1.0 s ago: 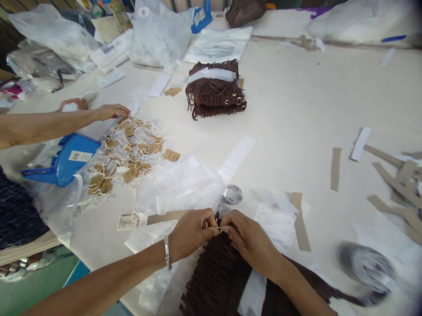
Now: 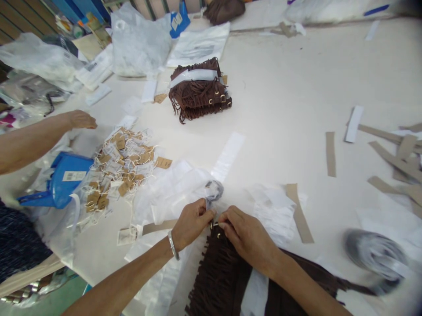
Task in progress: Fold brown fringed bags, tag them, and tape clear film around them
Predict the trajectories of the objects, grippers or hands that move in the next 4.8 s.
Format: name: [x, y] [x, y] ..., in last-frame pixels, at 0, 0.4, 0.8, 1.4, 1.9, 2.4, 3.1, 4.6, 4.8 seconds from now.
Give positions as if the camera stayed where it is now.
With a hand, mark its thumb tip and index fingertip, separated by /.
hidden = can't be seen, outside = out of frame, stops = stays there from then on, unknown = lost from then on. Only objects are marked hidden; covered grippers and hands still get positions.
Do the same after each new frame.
brown fringed bag: [237, 281] [237, 280] [235, 282] [229, 276] [229, 275] [228, 278] [227, 278] [225, 287] [223, 290]
left hand: [214, 210]/[210, 217] [214, 210]/[209, 217] [214, 209]/[207, 218] [205, 225]/[208, 230] [206, 223]/[207, 229] [201, 223]/[202, 227] [205, 225]/[205, 231] [200, 218]/[202, 212] [210, 224]/[212, 223]
right hand: [226, 224]/[222, 227] [224, 224]/[220, 226] [222, 225]/[218, 227] [218, 223]/[215, 225] [218, 223]/[215, 226] [217, 224]/[205, 216] [216, 222]/[205, 216] [211, 216]/[211, 220] [213, 214]/[213, 219]

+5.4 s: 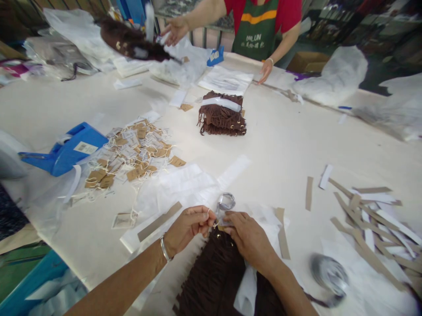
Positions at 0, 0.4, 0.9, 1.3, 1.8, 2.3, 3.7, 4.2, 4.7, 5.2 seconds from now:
brown fringed bag: [228, 279] [230, 277] [229, 275] [228, 278] [232, 288] [237, 285] [256, 291] [263, 281] [260, 294] [260, 284]
brown paper hang tag: [223, 225] [222, 221] [222, 223] [195, 219] [188, 224] stops
coiled strap in white wrap: [226, 202] [226, 202] [226, 202] [226, 202] [222, 205] [225, 222] [223, 254] hidden hidden hidden
left hand: [210, 215]/[214, 219] [218, 221]/[219, 206] [221, 225]/[227, 203] [196, 210]/[196, 206] [215, 230]/[221, 219] [220, 247]/[220, 246] [232, 256]/[228, 259] unknown
right hand: [234, 229]/[225, 221] [232, 225]/[227, 224] [224, 229]/[218, 224] [228, 224]/[227, 225] [227, 202]/[229, 194] [233, 217]/[230, 212] [234, 262]/[232, 255] [237, 260]/[240, 262] [246, 254]/[249, 258] [334, 277]/[340, 284]

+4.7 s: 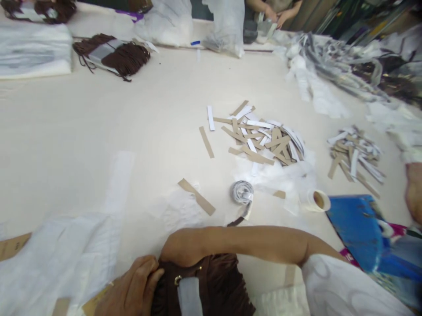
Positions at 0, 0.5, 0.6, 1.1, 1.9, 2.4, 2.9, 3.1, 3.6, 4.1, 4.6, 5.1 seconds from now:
brown fringed bag: [198, 290] [185, 295] [185, 291] [181, 291] [179, 298] outside outside outside outside outside outside [194, 299]
coiled strap in white wrap: [242, 192] [241, 193] [239, 195] [187, 244] hidden hidden hidden hidden hidden hidden hidden hidden
left hand: [156, 275]/[156, 266] [168, 256]/[176, 248] [181, 260]/[187, 251] [187, 278]/[190, 279] [178, 253]/[180, 258] outside/[164, 299] outside/[170, 302] outside/[170, 301] outside/[173, 300] outside/[178, 309] outside/[183, 313] [187, 308]/[177, 280]
right hand: [173, 264]/[176, 266] [244, 196]/[249, 195] [244, 195]/[246, 191] [190, 241]/[180, 227] [190, 281]/[188, 251] [202, 305]/[190, 275] [205, 309]/[197, 274] [207, 301]/[199, 271] outside/[162, 313] outside [208, 250]/[215, 235] [197, 238]/[197, 222]

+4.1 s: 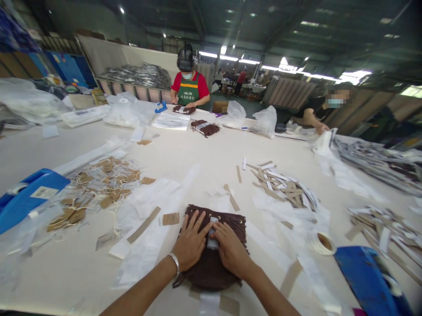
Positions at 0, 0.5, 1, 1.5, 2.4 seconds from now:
brown fringed bag: [212, 248] [215, 248] [215, 237] [214, 237] [211, 230]
left hand: [203, 238]/[213, 222] [210, 242]/[215, 222] [212, 234]/[213, 214] unknown
right hand: [223, 245]/[211, 238] [229, 218]/[234, 216] [225, 207]/[226, 203] [221, 258]/[220, 237] [219, 238]/[216, 220]

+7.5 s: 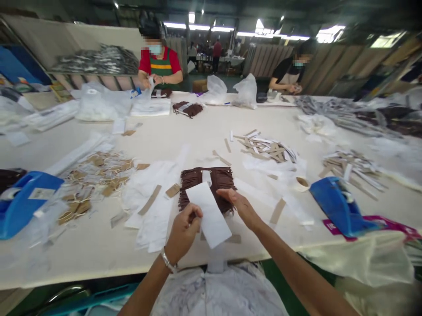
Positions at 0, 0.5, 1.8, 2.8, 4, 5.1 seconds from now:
white foam sheet: [208, 214] [236, 260] [225, 212] stops
left hand: [201, 219]/[202, 218] [211, 215]/[216, 202] [208, 216]/[218, 204] [208, 215]/[219, 208] [207, 216]/[215, 207] [206, 215]/[211, 186]
right hand: [231, 193]/[219, 192] [236, 232]/[231, 238] [220, 210]/[222, 212] [237, 191]/[238, 196] [231, 257]/[216, 250] [214, 193]/[208, 188]

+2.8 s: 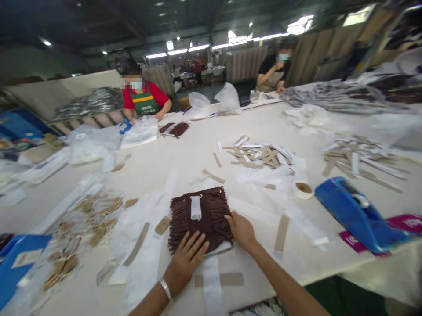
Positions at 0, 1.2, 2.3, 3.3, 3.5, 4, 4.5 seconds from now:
left hand: [198, 257]/[209, 246] [195, 260]/[204, 246] [196, 257]/[197, 220] [199, 259]/[203, 228] stops
right hand: [229, 217]/[232, 222] outside/[210, 307] [202, 227]/[195, 221] outside outside outside [218, 289]/[220, 294]

